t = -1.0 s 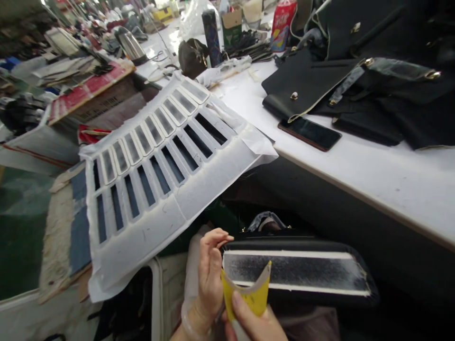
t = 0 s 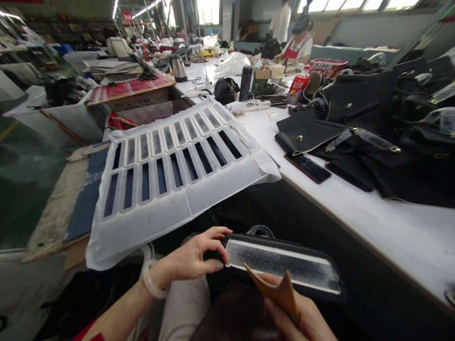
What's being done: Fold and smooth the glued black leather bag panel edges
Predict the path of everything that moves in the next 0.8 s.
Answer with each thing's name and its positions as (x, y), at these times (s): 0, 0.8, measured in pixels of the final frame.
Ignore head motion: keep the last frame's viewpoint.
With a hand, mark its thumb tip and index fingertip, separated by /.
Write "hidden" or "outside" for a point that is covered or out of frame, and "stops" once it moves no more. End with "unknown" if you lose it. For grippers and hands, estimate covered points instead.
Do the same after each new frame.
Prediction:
yellow scraper tool: (277, 295) (251, 264)
right hand: (265, 299)/(251, 275) (238, 266)/(232, 268)

